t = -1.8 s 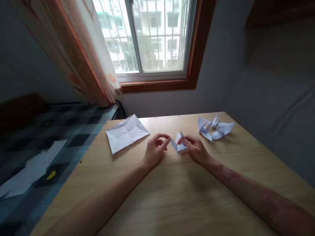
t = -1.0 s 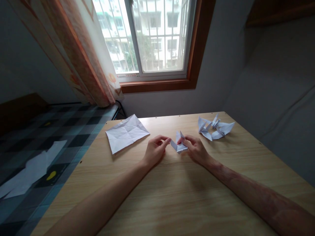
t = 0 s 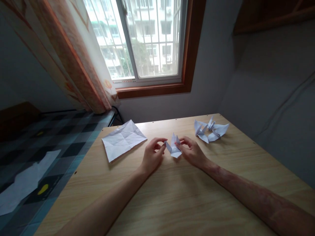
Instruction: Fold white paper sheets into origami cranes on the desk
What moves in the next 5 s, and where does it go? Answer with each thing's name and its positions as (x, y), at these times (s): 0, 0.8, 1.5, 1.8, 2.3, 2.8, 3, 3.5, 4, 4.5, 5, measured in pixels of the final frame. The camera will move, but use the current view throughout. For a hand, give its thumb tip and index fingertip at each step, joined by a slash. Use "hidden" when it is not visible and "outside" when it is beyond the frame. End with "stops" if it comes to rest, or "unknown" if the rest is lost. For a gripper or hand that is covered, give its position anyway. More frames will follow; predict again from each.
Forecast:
white origami crane: (174, 148) (174, 144) (241, 137) (231, 138) stops
creased white paper sheet: (124, 140) (124, 140) (124, 140) (124, 140) (124, 140) (124, 140) (124, 140) (143, 137) (171, 154) (164, 148) (168, 148)
left hand: (167, 145)/(167, 141) (166, 146)/(168, 144) (170, 149)/(171, 149) (170, 150)/(171, 150) (170, 151)/(171, 150) (165, 144)/(166, 143) (161, 142)/(158, 137) (155, 155)/(152, 143) unknown
right hand: (176, 144)/(175, 145) (179, 141)/(179, 144) (249, 137)/(249, 138) (236, 139)/(237, 140) (237, 151)/(237, 150) (175, 158)/(170, 146) (175, 157)/(169, 145) (176, 153)/(174, 140) (181, 148)/(179, 141) (181, 148)/(180, 149) (176, 156)/(172, 144)

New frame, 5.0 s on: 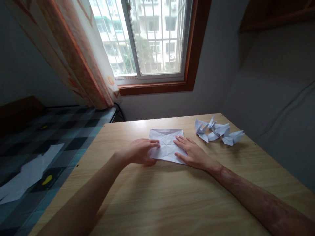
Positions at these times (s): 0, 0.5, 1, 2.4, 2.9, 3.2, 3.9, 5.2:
right hand: (175, 154)/(172, 141) (183, 159)/(172, 149) (180, 146)/(180, 133) (175, 155)/(176, 138) (176, 153)/(175, 136) (179, 152)/(175, 141) (183, 143)/(180, 134) (176, 154)/(172, 147)

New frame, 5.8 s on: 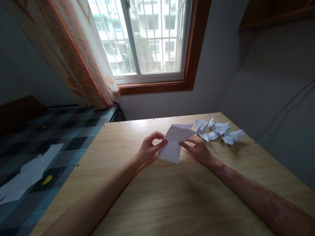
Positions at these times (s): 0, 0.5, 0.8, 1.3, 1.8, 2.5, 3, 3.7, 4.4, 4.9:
creased white paper sheet: (174, 142) (177, 150) (173, 152) (172, 142) (171, 144) (171, 144) (173, 147) (172, 148) (170, 148) (173, 150)
left hand: (168, 141)/(165, 141) (166, 145)/(166, 146) (163, 154)/(168, 150) (166, 145)/(161, 153) (168, 148)/(161, 151) (167, 152)/(169, 139) (165, 146)/(171, 145) (173, 161)/(173, 141) (163, 144)/(167, 139) (170, 151)/(170, 144)
right hand: (180, 143)/(178, 142) (183, 144)/(178, 139) (179, 157)/(171, 150) (178, 149)/(175, 140) (178, 149)/(174, 137) (175, 152)/(174, 138) (179, 147)/(180, 146) (178, 151)/(173, 138) (179, 150)/(176, 145) (178, 149)/(178, 145)

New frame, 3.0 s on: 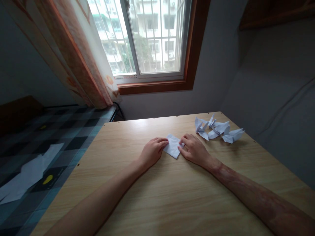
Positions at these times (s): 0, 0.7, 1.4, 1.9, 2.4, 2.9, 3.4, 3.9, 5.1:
creased white paper sheet: (173, 146) (172, 147) (170, 147) (173, 149) (167, 155) (170, 149) (173, 146) (173, 152) (171, 151)
left hand: (165, 145)/(171, 144) (173, 160)/(172, 140) (163, 143)/(167, 139) (170, 150)/(170, 143) (171, 148)/(169, 149) (161, 136)/(160, 141) (160, 139)/(159, 136) (169, 151)/(172, 148) (166, 149)/(171, 140)
right hand: (179, 146)/(180, 146) (177, 150)/(173, 138) (179, 149)/(176, 145) (178, 148)/(178, 144) (176, 156)/(167, 150) (175, 150)/(176, 144) (183, 140)/(183, 139) (183, 148)/(172, 142) (176, 168)/(173, 147)

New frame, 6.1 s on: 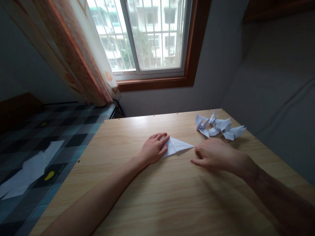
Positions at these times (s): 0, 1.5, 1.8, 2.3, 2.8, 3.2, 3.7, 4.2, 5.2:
creased white paper sheet: (175, 146) (169, 150) (169, 140) (172, 143) (174, 143) (170, 147) (170, 147) (167, 148) (173, 145)
left hand: (167, 146)/(171, 137) (171, 148)/(170, 148) (168, 145)/(172, 146) (169, 142)/(166, 148) (169, 145)/(170, 144) (165, 141)/(168, 139) (166, 142)/(169, 140) (166, 143)/(170, 140) (174, 154)/(171, 143)
right hand: (192, 159)/(204, 161) (179, 153)/(172, 147) (179, 155)/(169, 146) (180, 142)/(180, 135) (181, 143)/(177, 138) (184, 147)/(169, 141) (181, 155)/(172, 140) (175, 166)/(168, 144) (179, 149)/(175, 135)

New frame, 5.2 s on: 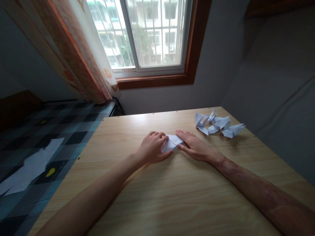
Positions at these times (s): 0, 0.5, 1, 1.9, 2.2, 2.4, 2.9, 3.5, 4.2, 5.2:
left hand: (173, 152)/(170, 141) (166, 144)/(169, 141) (164, 136)/(169, 133) (167, 154)/(169, 143) (168, 148)/(169, 141) (168, 149)/(173, 136) (171, 160)/(172, 135) (172, 155)/(170, 143) (172, 154)/(170, 146) (163, 146)/(165, 144)
right hand: (178, 146)/(174, 133) (182, 144)/(173, 140) (174, 143)/(173, 137) (177, 151)/(168, 139) (174, 159)/(169, 138) (173, 159)/(169, 137) (174, 152)/(170, 135) (180, 141)/(174, 136) (181, 145)/(176, 142) (176, 149)/(173, 143)

